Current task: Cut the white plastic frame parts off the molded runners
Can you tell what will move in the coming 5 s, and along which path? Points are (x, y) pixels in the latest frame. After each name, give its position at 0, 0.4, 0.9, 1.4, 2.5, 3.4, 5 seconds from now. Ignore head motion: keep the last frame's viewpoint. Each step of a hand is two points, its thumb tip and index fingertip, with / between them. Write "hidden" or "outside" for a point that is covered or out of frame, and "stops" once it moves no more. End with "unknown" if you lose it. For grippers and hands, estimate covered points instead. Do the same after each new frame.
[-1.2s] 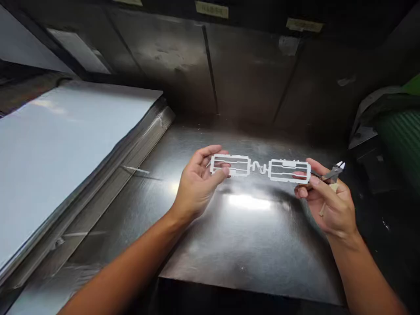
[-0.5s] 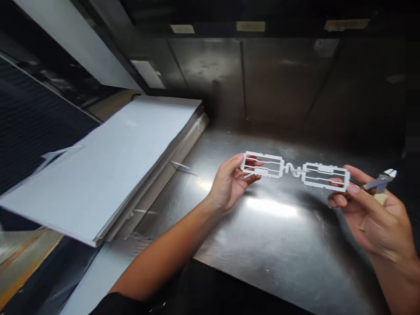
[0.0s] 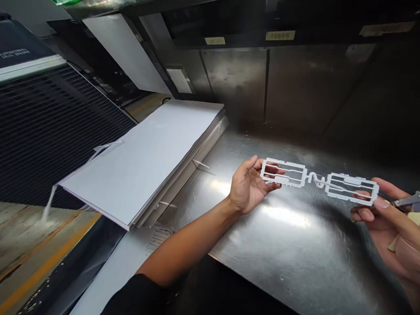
white plastic frame part: (283, 172) (283, 174) (281, 176) (275, 171) (273, 158) (236, 240) (258, 230)
white plastic frame part: (352, 189) (351, 190) (350, 191) (353, 193) (327, 195) (303, 231) (319, 219)
curvy white plastic runner: (316, 180) (315, 181) (314, 183) (311, 180) (296, 172) (269, 235) (290, 224)
side cutters with beige handles: (411, 206) (403, 206) (410, 208) outside (391, 212) (338, 229) (356, 217)
left hand: (257, 155)/(274, 166) (259, 154)/(275, 167) (263, 157)/(275, 167) (261, 150)/(275, 168) (261, 144)/(284, 165) (298, 186)/(290, 236) (298, 219)/(306, 222)
right hand: (370, 200)/(375, 180) (367, 202)/(374, 180) (369, 202)/(373, 181) (384, 204)/(381, 185) (345, 212)/(353, 197) (314, 240)/(312, 208) (334, 219)/(332, 196)

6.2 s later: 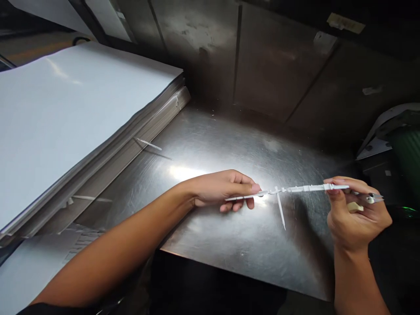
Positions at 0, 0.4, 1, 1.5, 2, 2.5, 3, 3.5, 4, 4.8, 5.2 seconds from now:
white plastic frame part: (246, 196) (245, 172) (254, 188) (255, 190) (255, 190) (254, 191) (230, 216) (228, 214) (227, 207) (226, 218) (229, 208)
white plastic frame part: (318, 187) (302, 154) (310, 179) (309, 182) (308, 183) (305, 183) (274, 187) (267, 164) (263, 171) (268, 190) (259, 174)
curvy white plastic runner: (278, 192) (272, 163) (281, 183) (282, 187) (281, 187) (279, 187) (255, 204) (255, 196) (273, 198) (295, 189) (287, 173)
side cutters with beige handles: (364, 199) (305, 188) (277, 198) (279, 201) (278, 201) (279, 202) (256, 216) (277, 211) (300, 202) (325, 190) (291, 192)
left hand: (267, 191)/(261, 200) (262, 171)/(256, 163) (268, 192)/(265, 183) (269, 192)/(268, 187) (269, 192)/(268, 187) (269, 192)/(266, 186) (270, 192)/(263, 196) (273, 183)/(255, 182) (276, 188)/(267, 193) (269, 184)/(259, 185) (265, 165)/(250, 168)
right hand: (329, 183)/(334, 186) (306, 179)/(293, 185) (273, 201)/(268, 208) (271, 202)/(271, 213) (270, 203)/(273, 214) (270, 203)/(276, 217) (244, 221)/(260, 230) (263, 209)/(265, 206) (277, 198)/(280, 196) (302, 187)/(297, 184) (290, 194)/(288, 178)

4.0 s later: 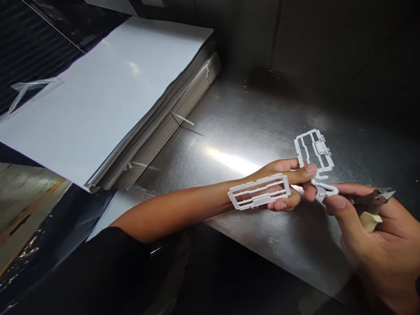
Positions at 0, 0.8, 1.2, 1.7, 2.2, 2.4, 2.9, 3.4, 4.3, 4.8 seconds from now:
white plastic frame part: (259, 192) (259, 204) (265, 194) (264, 200) (267, 201) (267, 201) (268, 202) (271, 201) (240, 178) (245, 171)
white plastic frame part: (314, 152) (318, 178) (308, 156) (310, 166) (312, 169) (312, 169) (313, 170) (316, 170) (293, 149) (280, 137)
curvy white plastic runner: (324, 190) (364, 183) (360, 157) (363, 170) (361, 173) (359, 174) (362, 175) (363, 177) (358, 177) (348, 177)
side cutters with beige handles: (371, 203) outside (352, 186) (338, 189) (339, 190) (338, 190) (344, 191) (342, 199) (340, 194) (333, 193)
left hand: (335, 177)/(314, 182) (321, 171)/(303, 170) (325, 142)/(295, 147) (309, 154)/(303, 157) (319, 159)/(303, 159) (321, 158)/(301, 159) (323, 159)/(302, 161) (329, 157)/(302, 157) (301, 167)/(306, 168) (285, 153)/(293, 150)
right hand: (330, 191)/(332, 188) (376, 181)/(365, 175) (352, 189)/(347, 167) (342, 190)/(346, 160) (340, 189)/(349, 158) (338, 190)/(356, 157) (333, 190)/(361, 155) (347, 194)/(357, 157) (342, 197)/(352, 159) unknown

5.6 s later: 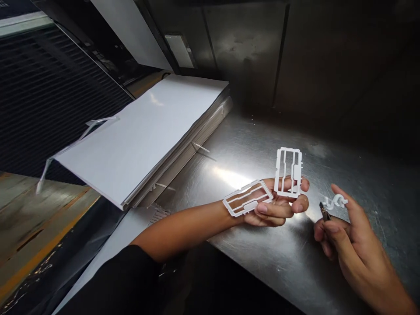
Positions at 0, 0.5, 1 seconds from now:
white plastic frame part: (288, 172) (293, 179) (293, 180)
curvy white plastic runner: (335, 202) (327, 202) (325, 200)
left hand: (296, 186)/(306, 188) (299, 198)/(312, 197) (300, 201)/(312, 200)
right hand: (325, 218)/(329, 187) (319, 216)/(322, 188) (317, 215)/(320, 188)

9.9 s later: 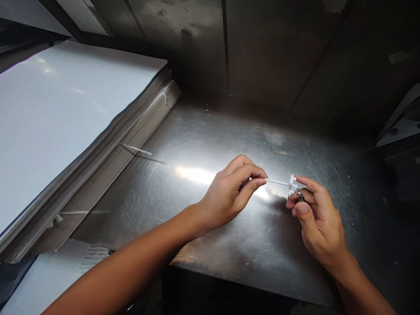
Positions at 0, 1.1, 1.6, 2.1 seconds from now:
left hand: (264, 179)/(268, 182) (266, 182)/(268, 183) (266, 182)/(268, 184) (269, 186)/(270, 188)

